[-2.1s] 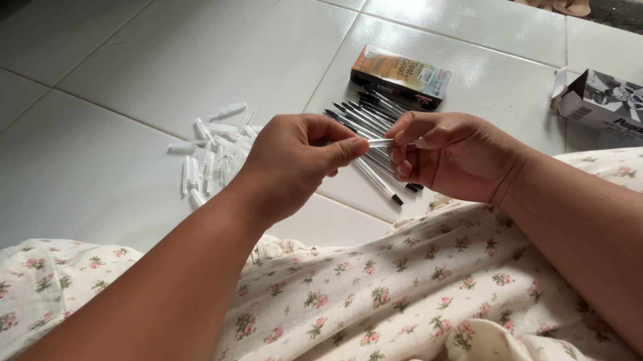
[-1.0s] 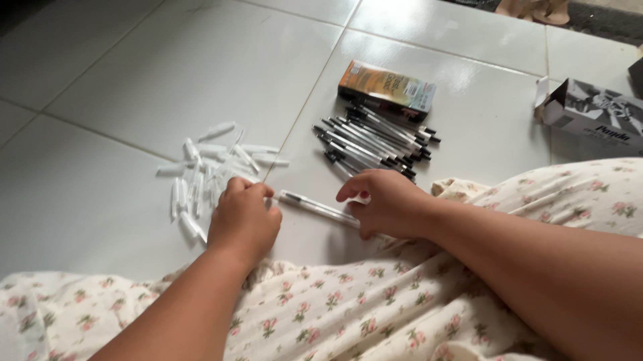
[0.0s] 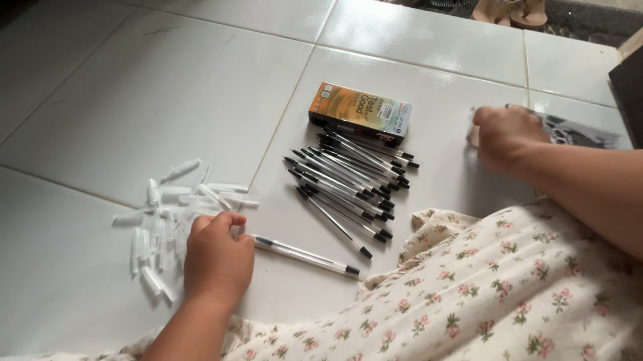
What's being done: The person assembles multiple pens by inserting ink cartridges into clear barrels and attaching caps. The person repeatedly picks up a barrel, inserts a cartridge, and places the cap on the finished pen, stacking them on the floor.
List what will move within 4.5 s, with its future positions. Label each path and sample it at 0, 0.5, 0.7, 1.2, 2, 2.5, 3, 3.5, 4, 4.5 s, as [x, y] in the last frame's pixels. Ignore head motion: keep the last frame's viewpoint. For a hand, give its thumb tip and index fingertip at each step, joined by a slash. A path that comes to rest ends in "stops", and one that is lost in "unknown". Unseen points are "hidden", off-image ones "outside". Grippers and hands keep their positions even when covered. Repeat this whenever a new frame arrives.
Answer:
black and white Panda pen box: [573, 135] [187, 189] [128, 258] [154, 348] [220, 343] [262, 296] [256, 298] [211, 151] stops
clear pen with black ends: [305, 256] [305, 256] [305, 256] [316, 213] [341, 115] [311, 159] hidden hidden hidden hidden
left hand: [243, 238]/[240, 224] [298, 193]/[187, 83] [265, 248]/[181, 93] [276, 224]/[179, 124] [226, 211]/[198, 152] [226, 185]/[228, 156] [225, 197]/[222, 159] [174, 68]/[162, 44] [131, 28]/[78, 25] [226, 248]/[230, 223]
right hand: [490, 146]/[478, 126] [263, 148]/[255, 119] [247, 218]/[241, 188] [307, 263]/[298, 239] [342, 120]/[364, 39] [317, 158]/[347, 83] [292, 212]/[284, 196] [338, 201]/[337, 193] [360, 242]/[361, 222] [362, 239]/[363, 220]

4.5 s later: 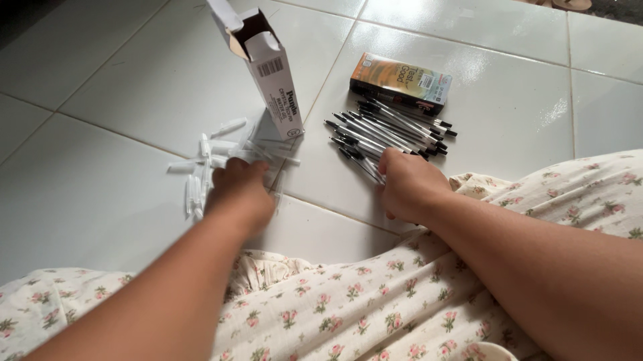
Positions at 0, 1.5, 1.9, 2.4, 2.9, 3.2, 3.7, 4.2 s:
black and white Panda pen box: [271, 78] [271, 78] [271, 78] [271, 78] [271, 78] [271, 78] [271, 78] [289, 84]
clear pen with black ends: [368, 171] [347, 185] [341, 192] [339, 184] [349, 193] hidden hidden hidden
translucent pen cap: hidden [279, 184] [286, 176] [303, 184] hidden hidden hidden hidden
left hand: [260, 197]/[263, 176] [273, 162]/[274, 169] [279, 157]/[271, 162] [307, 172]/[310, 185] [325, 184]/[327, 192] [237, 15]/[242, 55] outside/[237, 2] [258, 30]/[232, 41]
right hand: [385, 191]/[386, 176] [357, 196]/[358, 193] [352, 200]/[353, 196] [359, 187]/[360, 184] [392, 187]/[388, 191] [395, 125]/[372, 118] [384, 150]/[371, 143] [370, 155]/[367, 155]

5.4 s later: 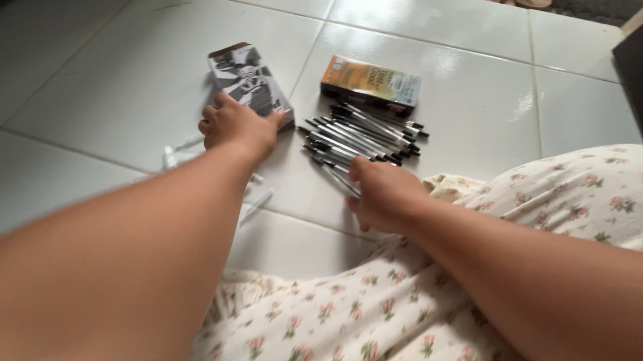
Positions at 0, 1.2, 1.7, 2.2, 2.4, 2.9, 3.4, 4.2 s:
black and white Panda pen box: [249, 82] [207, 71] [237, 97] [229, 118] stops
clear pen with black ends: [348, 183] [347, 167] [352, 164] [331, 188] [315, 200] [306, 206] [304, 208] [279, 151]
translucent pen cap: hidden hidden hidden hidden [248, 188] [241, 181] [265, 202] hidden
left hand: [283, 117]/[221, 101] [217, 89]/[229, 63] [260, 128]/[250, 106] [264, 199]/[267, 180] [247, 184]/[233, 169] [241, 176]/[231, 172] [259, 190]/[255, 196] [251, 154]/[242, 154]
right hand: [352, 202]/[355, 181] [349, 186]/[356, 177] [354, 188]/[365, 170] [339, 213]/[343, 196] [320, 210]/[324, 207] [317, 215]/[319, 211] [311, 213]/[316, 214] [348, 172]/[368, 136]

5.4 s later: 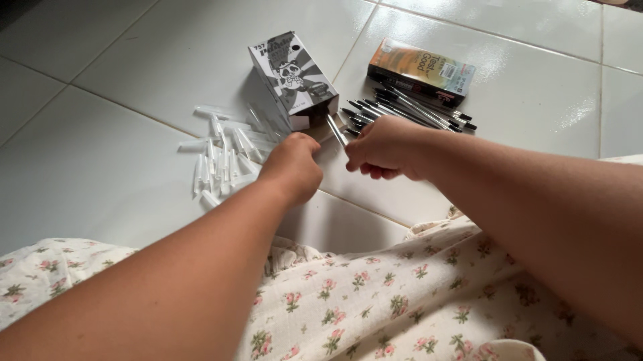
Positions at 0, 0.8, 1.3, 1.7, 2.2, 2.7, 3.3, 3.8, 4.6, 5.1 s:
clear pen with black ends: hidden hidden [384, 153] [386, 153] [389, 157] [345, 163] [343, 170] [340, 170] [346, 168] [303, 154]
translucent pen cap: hidden hidden hidden hidden hidden [261, 148] [276, 156] [303, 165] [322, 174] [336, 181]
left hand: [307, 165]/[317, 147] [335, 194]/[322, 158] [276, 174]/[282, 155] [264, 163]/[274, 154] [298, 135]/[295, 132] [275, 149]/[251, 141] [289, 150]/[264, 149] [306, 156]/[293, 159] [333, 170]/[329, 172] [329, 168]/[326, 169]
right hand: [346, 159]/[355, 167] [325, 145]/[315, 128] [408, 183]/[404, 163] [396, 172]/[402, 155] [404, 185]/[401, 157] [355, 175]/[352, 173] [349, 183]/[350, 178] [344, 177]/[354, 179] [362, 173]/[359, 162] [331, 191]/[335, 187]

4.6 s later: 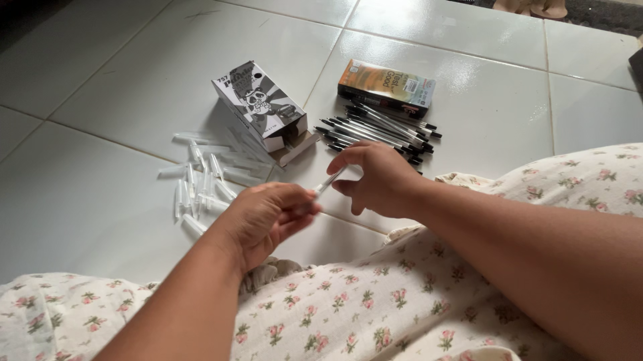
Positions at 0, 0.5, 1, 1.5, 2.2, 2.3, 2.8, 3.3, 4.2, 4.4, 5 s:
clear pen with black ends: [323, 188] [279, 176] [279, 170] [324, 165] [304, 138] [299, 136] hidden hidden hidden hidden hidden
clear pen with black ends: hidden hidden hidden hidden hidden hidden hidden [361, 167] [348, 153] [332, 167] [332, 175]
translucent pen cap: [300, 195] [313, 201] [310, 200] hidden hidden hidden hidden hidden hidden hidden hidden
translucent pen cap: hidden hidden hidden hidden hidden hidden hidden hidden [263, 164] [269, 158] [291, 180]
left hand: [309, 192]/[306, 193] [306, 189]/[303, 189] [282, 159]/[292, 177] [278, 143]/[233, 125] [267, 152]/[256, 147] [269, 154]/[259, 145] [269, 150]/[261, 137] [241, 185]/[239, 165] [261, 163]/[266, 169] [271, 158]/[273, 170] [292, 180]/[291, 194]
right hand: [339, 191]/[336, 180] [309, 213]/[313, 207] [305, 205]/[315, 216] [338, 186]/[347, 192] [311, 156]/[320, 165] [310, 165]/[314, 156] [293, 152]/[287, 136] [374, 209]/[368, 163] [358, 192]/[348, 159] [350, 195]/[328, 166] [334, 187]/[328, 178]

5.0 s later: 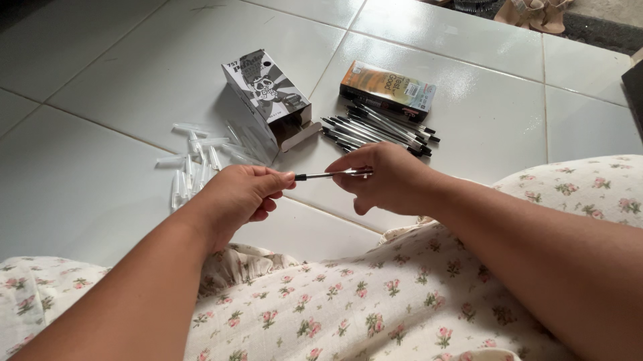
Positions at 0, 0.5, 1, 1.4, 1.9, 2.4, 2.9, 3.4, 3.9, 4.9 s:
clear pen with black ends: [333, 174] [327, 183] [322, 192] [305, 194] [288, 140] [317, 146] hidden hidden hidden hidden
clear pen with black ends: hidden hidden hidden hidden hidden hidden [382, 182] [382, 182] [382, 182] [359, 186]
translucent pen cap: [291, 178] [296, 185] [289, 211] [285, 230] [324, 170] hidden hidden hidden hidden hidden
left hand: [292, 177]/[290, 191] [299, 184]/[298, 197] [303, 189]/[304, 208] [307, 202]/[303, 210] [310, 161]/[290, 152] [275, 133]/[260, 141] [276, 146]/[276, 144] [270, 143]/[273, 140] [237, 189]/[227, 170] [248, 166]/[241, 147]
right hand: [334, 186]/[329, 177] [340, 195]/[342, 188] [348, 200]/[340, 195] [336, 175]/[343, 130] [328, 177]/[326, 179] [342, 180]/[341, 177] [301, 143]/[304, 135] [302, 119]/[300, 120] [371, 194]/[369, 169] [345, 198]/[347, 188]

